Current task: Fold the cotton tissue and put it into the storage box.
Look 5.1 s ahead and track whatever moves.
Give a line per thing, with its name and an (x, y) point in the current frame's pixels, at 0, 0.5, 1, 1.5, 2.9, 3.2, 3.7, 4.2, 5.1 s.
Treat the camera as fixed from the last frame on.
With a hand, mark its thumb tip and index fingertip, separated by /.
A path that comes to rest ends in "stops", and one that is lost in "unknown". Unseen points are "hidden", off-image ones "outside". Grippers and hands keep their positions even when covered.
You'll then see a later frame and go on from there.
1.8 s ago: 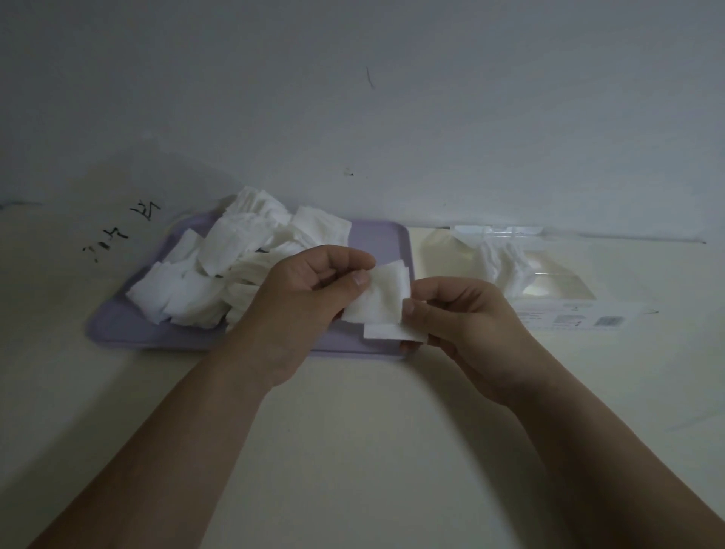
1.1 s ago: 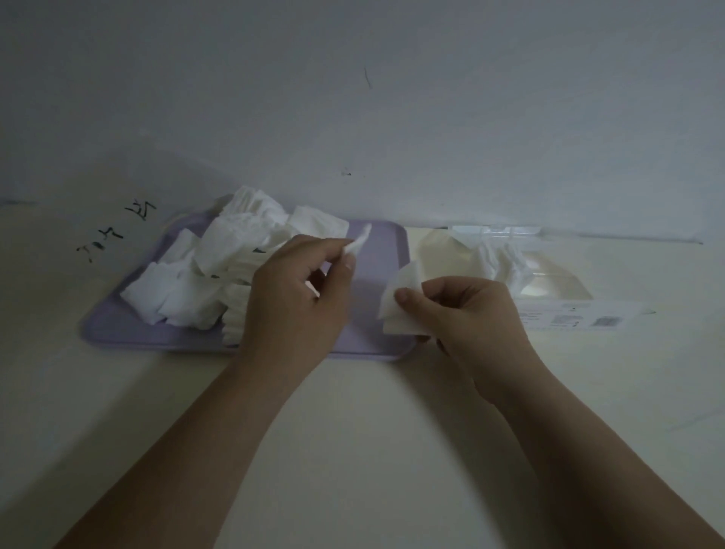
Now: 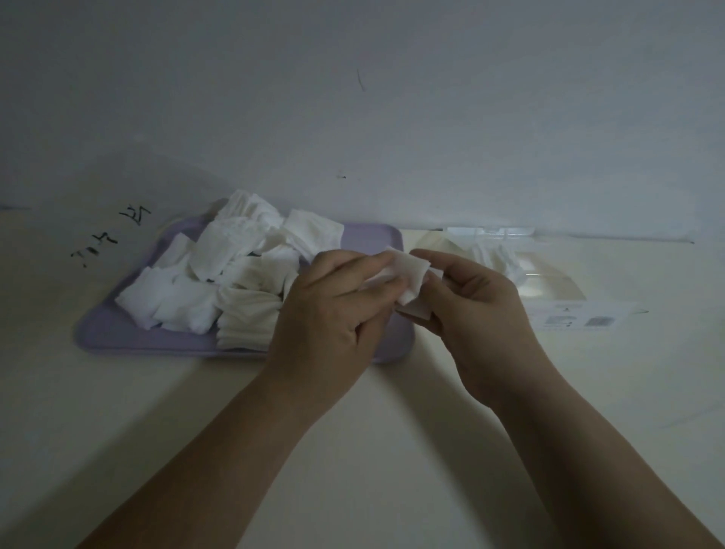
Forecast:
small stack of white cotton tissues: (408, 277) (405, 281) (404, 281) (407, 284) (402, 289) (401, 294) (388, 300) (408, 292) (383, 302)
white cotton tissue square: hidden hidden hidden hidden (364, 335) (364, 335) (364, 335) (354, 326) (380, 305)
left hand: (382, 289)/(394, 274) (391, 286)/(402, 283) (398, 292)/(409, 288) (384, 289)/(395, 278) (377, 291)/(383, 274) (380, 288)/(373, 288) (369, 292)/(375, 299) (348, 316)/(328, 323) (374, 303)/(366, 287)
right hand: (420, 274)/(408, 261) (426, 275)/(414, 257) (427, 279)/(405, 263) (418, 287)/(400, 268) (410, 285)/(398, 262) (412, 291)/(397, 265) (414, 289)/(406, 275) (422, 287)/(417, 285) (408, 294)/(394, 287)

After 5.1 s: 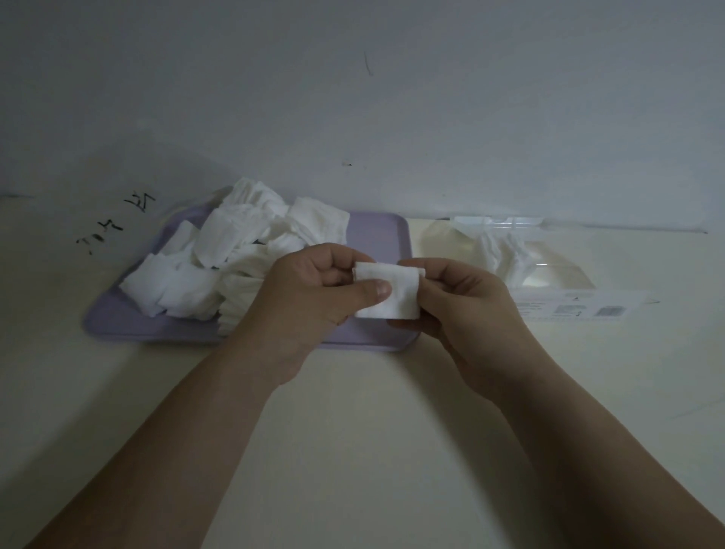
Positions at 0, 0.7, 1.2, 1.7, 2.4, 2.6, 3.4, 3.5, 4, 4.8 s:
small stack of white cotton tissues: (390, 290) (384, 287) (395, 289) (396, 293) (376, 308) (381, 305) (370, 276) (373, 274) (390, 272) (367, 283)
white cotton tissue square: (308, 273) (308, 273) (308, 273) (308, 273) (308, 273) (308, 273) (308, 273) (313, 283) (325, 262) (360, 283)
left hand: (381, 291)/(373, 274) (367, 275)/(369, 271) (374, 287)/(371, 284) (369, 273)/(378, 286) (370, 314)/(373, 301) (364, 303)/(375, 294) (304, 290)/(293, 275) (324, 289)/(309, 285) (316, 269)/(314, 277) (346, 275)/(353, 270)
right hand: (414, 281)/(401, 275) (413, 274)/(389, 270) (404, 286)/(399, 259) (403, 280)/(402, 267) (396, 304)/(387, 281) (390, 299)/(391, 268) (379, 272)/(381, 271) (384, 271)/(386, 270) (403, 268)/(402, 268) (386, 274)/(368, 270)

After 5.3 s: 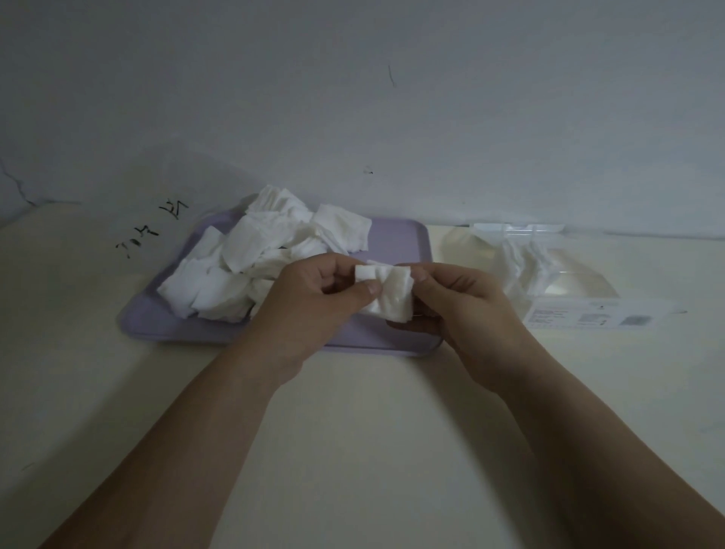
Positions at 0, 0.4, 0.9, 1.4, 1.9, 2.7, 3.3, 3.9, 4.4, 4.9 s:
small stack of white cotton tissues: (385, 291) (385, 287) (401, 295) (412, 287) (394, 295) (388, 301) (398, 301) (403, 287) (393, 294) (389, 294)
white cotton tissue square: (384, 292) (382, 287) (385, 289) (358, 271) (390, 300) (383, 303) (395, 307) (402, 298) (391, 296) (387, 297)
left hand: (369, 286)/(372, 280) (359, 271)/(365, 263) (369, 277)/(376, 264) (353, 269)/(350, 256) (386, 297)/(381, 286) (383, 295)/(392, 278) (385, 291)/(390, 284) (382, 295)/(390, 282) (384, 288)/(387, 276) (384, 290)/(386, 268)
right hand: (413, 277)/(390, 275) (410, 289)/(397, 263) (393, 297)/(400, 274) (412, 290)/(413, 269) (408, 296)/(405, 272) (405, 305)/(387, 277) (417, 281)/(398, 282) (416, 279)/(408, 260) (407, 292)/(403, 271) (412, 293)/(396, 276)

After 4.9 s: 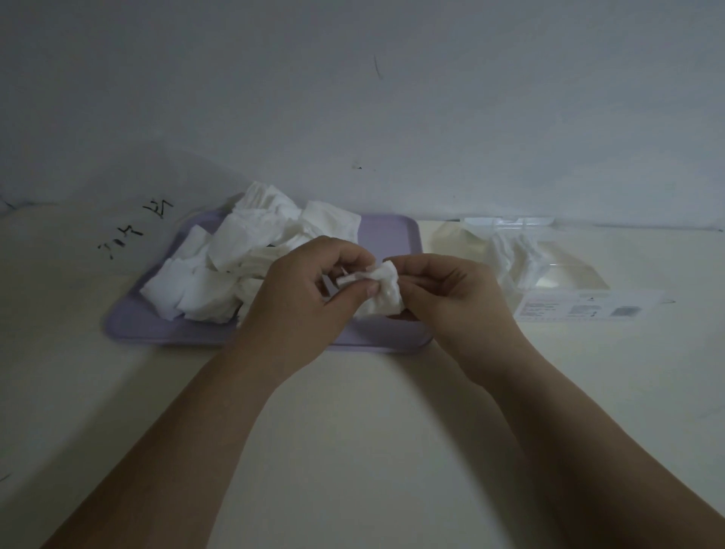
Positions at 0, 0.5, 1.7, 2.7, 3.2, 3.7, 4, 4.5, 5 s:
small stack of white cotton tissues: (379, 290) (384, 289) (388, 295) (368, 297) (367, 303) (373, 307) stops
left hand: (374, 285)/(376, 263) (369, 281)/(376, 275) (378, 291)/(386, 284) (368, 316)/(355, 297) (371, 304)/(365, 302) (344, 282)/(345, 313) (345, 279)/(350, 305) (362, 285)/(367, 303) (361, 323)/(365, 309)
right hand: (403, 288)/(386, 272) (404, 287)/(391, 266) (401, 280)/(390, 278) (393, 308)/(367, 274) (397, 305)/(372, 275) (395, 309)/(377, 289) (395, 308)/(385, 292) (391, 300)/(374, 288) (398, 307)/(377, 281)

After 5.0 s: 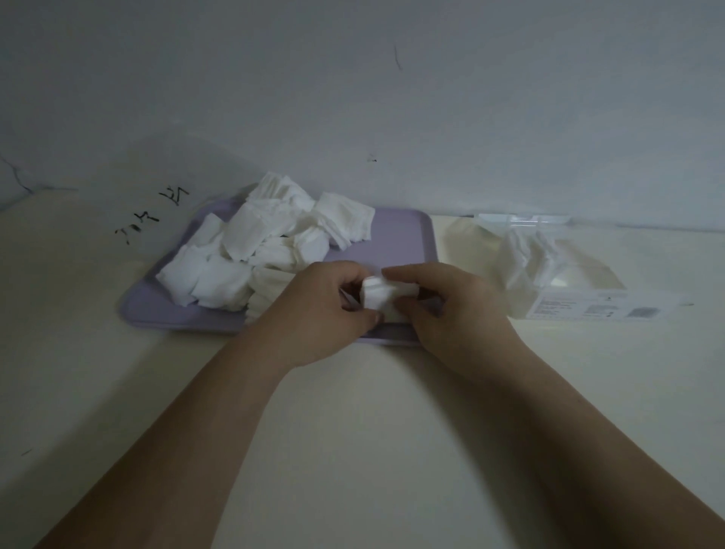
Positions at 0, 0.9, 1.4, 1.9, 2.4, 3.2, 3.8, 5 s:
small stack of white cotton tissues: (387, 298) (381, 294) (398, 267) (403, 257) (627, 207) hidden hidden hidden
loose pile of white cotton tissues: (263, 245) (263, 245) (263, 245) (263, 245) (263, 245) (263, 245) (263, 245) (319, 233)
left hand: (375, 315)/(379, 301) (373, 297)/(385, 291) (380, 268)/(379, 248) (406, 276)/(402, 250) (544, 258)/(526, 209) (546, 266)/(548, 260) (446, 273)/(457, 244) (286, 281)/(282, 255)
right hand: (412, 301)/(392, 273) (406, 290)/(385, 265) (408, 265)/(400, 279) (408, 260)/(400, 269) (637, 205)/(625, 236) (559, 259)/(560, 267) (538, 254)/(504, 218) (344, 308)/(375, 259)

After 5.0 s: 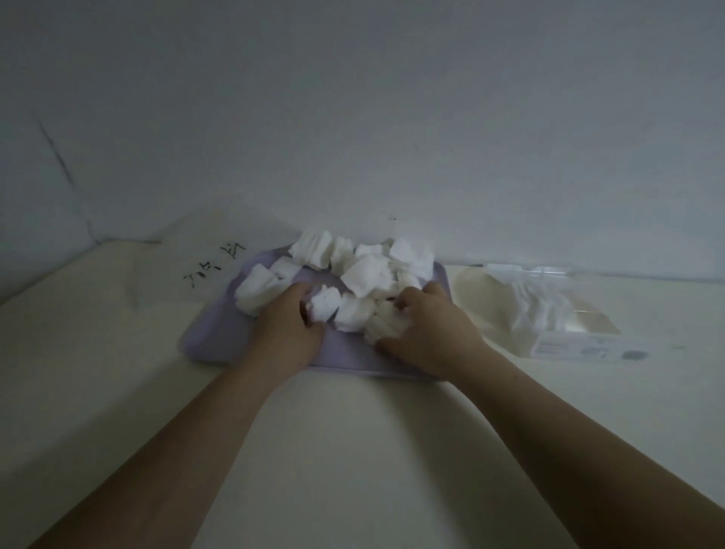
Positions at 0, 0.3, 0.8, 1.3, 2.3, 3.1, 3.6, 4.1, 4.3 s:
small bunch of white cotton tissues: (323, 303) (321, 278) (407, 314) (398, 308) (401, 315) (402, 324) stops
left hand: (321, 324)/(318, 300) (321, 292)/(320, 284) (389, 319)/(398, 305) (376, 296)/(392, 295) (375, 301)/(391, 304) (386, 313)/(391, 309) (387, 314)/(388, 304) stops
right hand: (373, 347)/(397, 304) (346, 326)/(366, 303) (415, 306)/(404, 301) (414, 308)/(400, 293) (420, 309)/(414, 300) (422, 311)/(408, 305) stops

